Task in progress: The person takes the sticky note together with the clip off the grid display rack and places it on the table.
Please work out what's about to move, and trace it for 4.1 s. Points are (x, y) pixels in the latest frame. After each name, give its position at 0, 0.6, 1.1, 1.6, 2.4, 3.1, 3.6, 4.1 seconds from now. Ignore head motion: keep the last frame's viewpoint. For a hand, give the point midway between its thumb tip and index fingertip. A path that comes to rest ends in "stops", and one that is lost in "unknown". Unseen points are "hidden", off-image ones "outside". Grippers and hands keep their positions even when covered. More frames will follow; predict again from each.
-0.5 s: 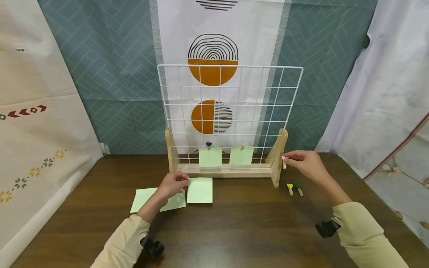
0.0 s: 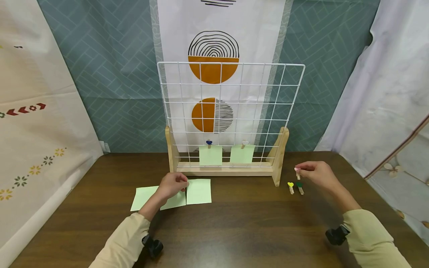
pink heart wooden clip: (298, 173) (307, 182) (307, 187) stops
left hand: (185, 184) (185, 185) (185, 187) (185, 187) (181, 184) (180, 173) (184, 167) (193, 156)
right hand: (295, 169) (305, 179) (305, 185) (305, 187) (307, 181) (299, 166) (273, 160) (250, 156)

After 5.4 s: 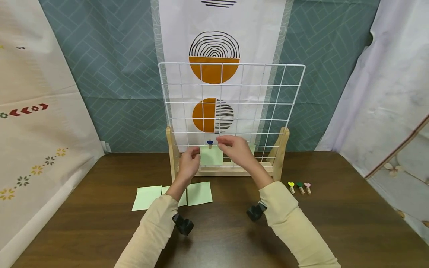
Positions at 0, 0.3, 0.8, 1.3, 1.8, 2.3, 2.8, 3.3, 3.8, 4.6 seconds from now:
light green sticky note: (211, 156) (211, 156) (211, 156) (211, 156) (211, 156) (211, 157) (210, 159) (208, 162) (209, 167) (214, 179)
blue heart wooden clip: (210, 144) (210, 144) (210, 144) (210, 143) (210, 143) (212, 141) (214, 140) (220, 144) (226, 149) (245, 158)
left hand: (197, 151) (197, 151) (198, 151) (200, 150) (200, 150) (199, 150) (198, 153) (196, 155) (195, 161) (201, 172)
right hand: (216, 142) (213, 141) (208, 139) (205, 141) (206, 142) (207, 139) (209, 140) (215, 142) (223, 147) (242, 156)

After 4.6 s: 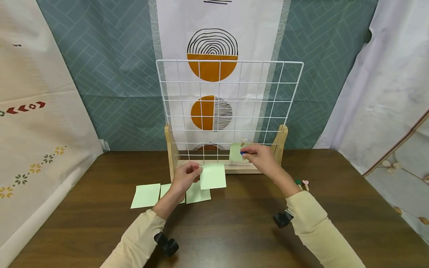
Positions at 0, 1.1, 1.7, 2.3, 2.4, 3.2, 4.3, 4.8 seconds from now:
light green sticky note: (212, 176) (225, 187) (223, 186) (223, 188) stops
blue heart wooden clip: (243, 156) (281, 170) (304, 174) (316, 182) stops
left hand: (200, 169) (213, 179) (211, 179) (210, 182) (210, 182) (210, 181) (205, 174) (210, 167)
right hand: (240, 154) (279, 166) (301, 171) (313, 180) (314, 182) (311, 184) (305, 170) (290, 163)

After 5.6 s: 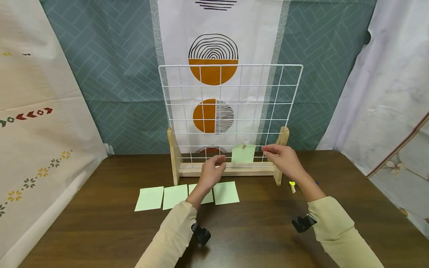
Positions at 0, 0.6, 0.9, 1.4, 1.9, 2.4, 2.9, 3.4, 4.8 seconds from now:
light green sticky note: (243, 154) (243, 154) (243, 154) (243, 154) (243, 154) (243, 154) (243, 154) (243, 156) (239, 164)
left hand: (224, 160) (228, 154) (229, 152) (231, 152) (232, 151) (232, 149) (233, 148) (231, 149) (225, 156)
right hand: (262, 151) (249, 141) (247, 140) (245, 141) (243, 141) (241, 141) (241, 141) (241, 140) (245, 137)

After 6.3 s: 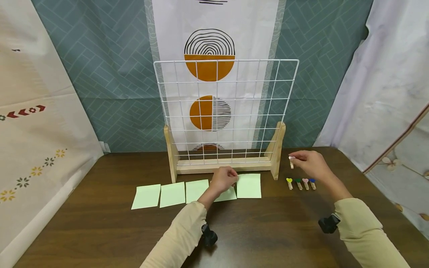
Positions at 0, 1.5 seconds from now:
white heart wooden clip: (292, 162) (319, 180)
right hand: (289, 157) (317, 178)

